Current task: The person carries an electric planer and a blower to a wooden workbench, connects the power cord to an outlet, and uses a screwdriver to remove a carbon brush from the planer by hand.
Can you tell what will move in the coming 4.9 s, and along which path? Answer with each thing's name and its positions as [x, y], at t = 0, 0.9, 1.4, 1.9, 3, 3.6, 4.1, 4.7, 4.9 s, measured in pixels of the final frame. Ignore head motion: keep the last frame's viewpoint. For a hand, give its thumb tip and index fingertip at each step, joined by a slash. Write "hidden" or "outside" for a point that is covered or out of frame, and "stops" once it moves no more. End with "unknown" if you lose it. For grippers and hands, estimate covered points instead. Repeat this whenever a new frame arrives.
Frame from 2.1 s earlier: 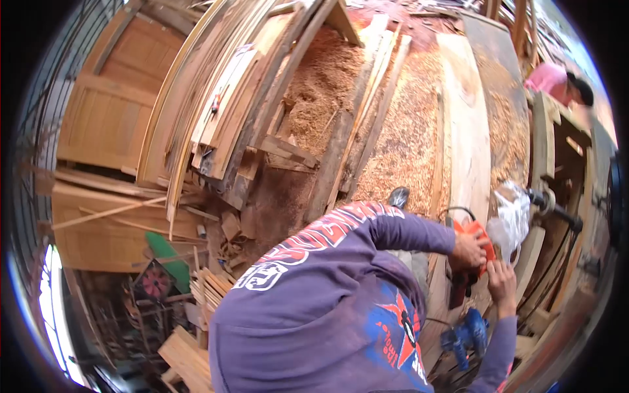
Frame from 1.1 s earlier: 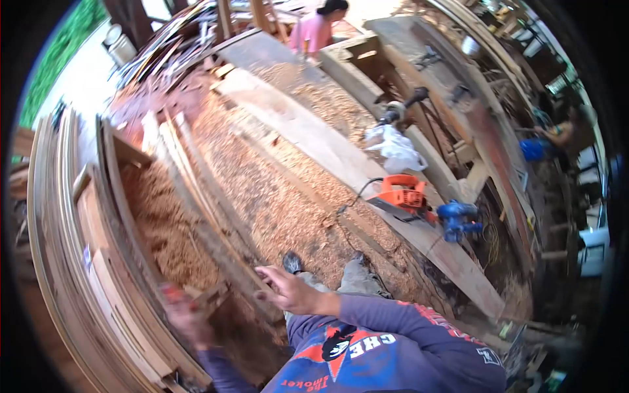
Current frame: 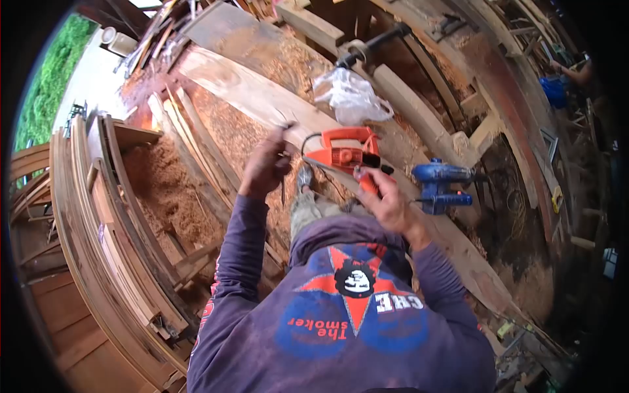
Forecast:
orange-handled screwdriver: [367, 183] [387, 212] [399, 215] [397, 205] [399, 167] [399, 165] [391, 164] [397, 168] [397, 168]
orange electric planer: [346, 154] [346, 154] [346, 154] [346, 154] [355, 167] [353, 161] [347, 156] stops
left hand: [283, 131]/[294, 126] [360, 215]/[384, 182] [349, 208]/[352, 203] [369, 201]/[370, 197] [364, 166]/[368, 146] [369, 163]/[368, 143] [386, 158]/[390, 163] [377, 159]/[380, 159] [378, 158]/[381, 158]
right hand: [359, 193]/[359, 174] [396, 218]/[393, 214] [407, 226]/[400, 213] [405, 211]/[396, 201] [409, 172]/[401, 165] [410, 168]/[406, 162] [405, 171]/[405, 167] [412, 175]/[419, 167] [417, 167]/[418, 175]

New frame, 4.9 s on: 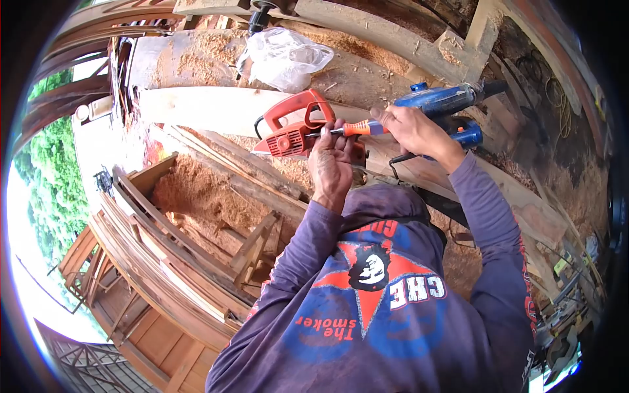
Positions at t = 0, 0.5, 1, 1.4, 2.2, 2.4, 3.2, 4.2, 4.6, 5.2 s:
orange-handled screwdriver: [352, 129] [350, 125] [351, 123] [348, 123] [346, 122] [344, 124] [341, 124] [336, 127] stops
left hand: [322, 128]/[331, 122] [319, 130]/[327, 123] [319, 128]/[326, 121] [317, 129]/[326, 122] [319, 127]/[325, 122] [320, 129]/[326, 123] [321, 129]/[327, 123] [322, 129]/[326, 120] [322, 128]/[325, 122] [309, 147]/[302, 136]
right hand: [373, 122]/[385, 127] [367, 128]/[378, 114] [370, 124]/[376, 103] [365, 122]/[369, 108] [365, 127]/[347, 104] [357, 132]/[345, 121] [356, 119]/[350, 112] [360, 131]/[345, 118] [349, 125]/[340, 118] [354, 122]/[351, 114]

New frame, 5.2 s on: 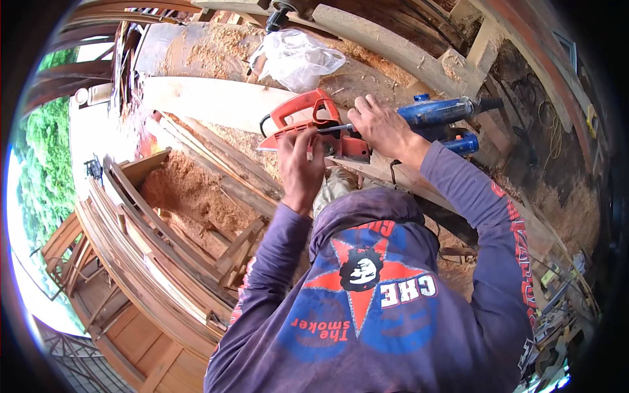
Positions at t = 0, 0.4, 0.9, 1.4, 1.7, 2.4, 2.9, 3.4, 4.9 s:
orange-handled screwdriver: [341, 128] [344, 131] [340, 128] [342, 130] [359, 117] [346, 150] [347, 138] [345, 124] [350, 122]
left hand: [319, 140]/[314, 129] [321, 136]/[314, 129] [320, 136]/[316, 129] [321, 139]/[321, 127] [308, 135]/[306, 125] [253, 100]/[248, 102] [258, 110]/[250, 104] [268, 121]/[262, 121] [292, 122]/[287, 119]
right hand: [362, 122]/[359, 114] [359, 138]/[354, 125] [359, 128]/[352, 122] [365, 128]/[358, 120] [382, 130]/[376, 120] [349, 154]/[344, 152] [360, 152]/[357, 147] [360, 133]/[359, 138] [369, 132]/[359, 129]

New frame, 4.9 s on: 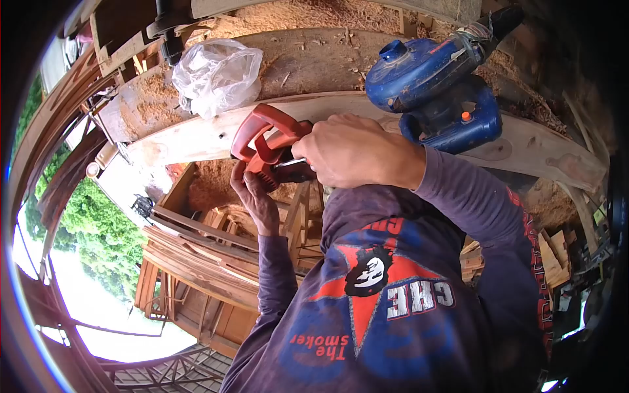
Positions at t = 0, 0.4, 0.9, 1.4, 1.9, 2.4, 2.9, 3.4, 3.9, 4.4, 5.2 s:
orange-handled screwdriver: [295, 161] [287, 163] [285, 164] [284, 166] [285, 164] [289, 159] [288, 163] [296, 170] [304, 180] [309, 192] [310, 195]
orange electric planer: [275, 145] [271, 143] [259, 143] [269, 143] [269, 143] [270, 142] [270, 142] [286, 144] [288, 144] [283, 149] [286, 156]
left hand: [244, 175]/[244, 160] [245, 174]/[243, 160] [244, 174]/[242, 161] [246, 174]/[242, 160] [244, 175]/[244, 161] [246, 173]/[244, 160] [245, 174]/[243, 160] [245, 173]/[244, 161] [271, 179]/[260, 163] [277, 188]/[275, 174] [274, 188]/[275, 174]
right hand: [324, 161]/[312, 158] [314, 158]/[313, 157] [297, 166]/[299, 164] [311, 170]/[315, 164] [314, 166]/[316, 162] [317, 161]/[319, 156] [313, 167]/[317, 161] [317, 180]/[322, 175] [317, 191]/[309, 176] [311, 202]/[305, 183] [316, 207]/[312, 188]

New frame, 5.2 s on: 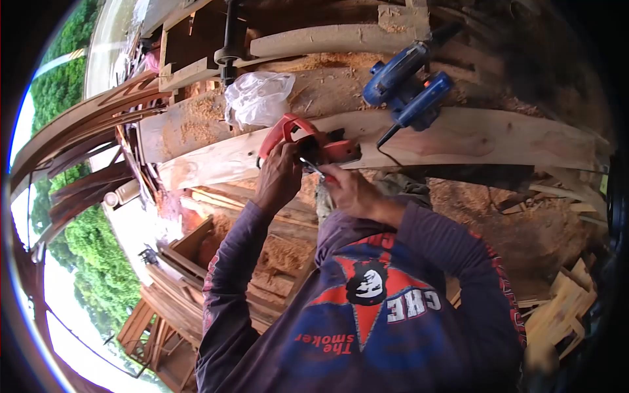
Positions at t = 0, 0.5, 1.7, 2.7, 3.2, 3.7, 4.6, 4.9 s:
orange-handled screwdriver: [322, 174] [321, 162] hidden [321, 153] [318, 159] [321, 163] [319, 167] [325, 166]
orange electric planer: [306, 144] [314, 143] [301, 131] [307, 136] [312, 136] [316, 139] [322, 142] [323, 142]
left hand: [293, 164]/[296, 146] [307, 167]/[299, 148] [303, 164]/[294, 146] [302, 163]/[300, 144] [301, 159]/[302, 148] [306, 165]/[305, 151] stops
right hand: [328, 183]/[324, 171] [340, 170]/[334, 166] [332, 147]/[335, 149] [338, 159]/[336, 158] [334, 169]/[331, 165] [335, 171]/[330, 167] [327, 189]/[325, 175] [337, 184]/[334, 172]

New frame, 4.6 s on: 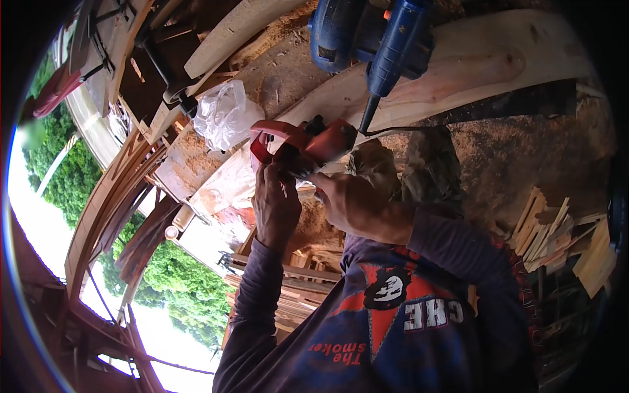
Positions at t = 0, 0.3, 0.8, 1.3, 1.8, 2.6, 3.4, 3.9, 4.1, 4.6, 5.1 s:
orange-handled screwdriver: [307, 177] [309, 179] [299, 173] [313, 181] [326, 188] [320, 191] [327, 188] [319, 194] [316, 193] [331, 184] [321, 202]
orange electric planer: [299, 146] [298, 147] [274, 157] [270, 171] [273, 175] [272, 168] [276, 166] [277, 167] [272, 172] [271, 177] [278, 171]
left hand: [288, 176]/[283, 165] [293, 179]/[281, 161] [284, 180]/[281, 160] [293, 183]/[284, 167] [291, 187]/[283, 178] [296, 182]/[291, 179] [298, 173]/[288, 167] [294, 170]/[284, 164] [295, 177]/[286, 171] [295, 183]/[283, 174] [299, 183]/[288, 172]
right hand: [325, 199]/[318, 182] [332, 195]/[324, 180] [316, 175]/[318, 170] [316, 193]/[303, 177] [318, 198]/[318, 183] [316, 201]/[308, 181] [324, 200]/[316, 177] [314, 205]/[308, 184] [312, 203]/[305, 183] [319, 196]/[320, 173] [308, 213]/[309, 188]

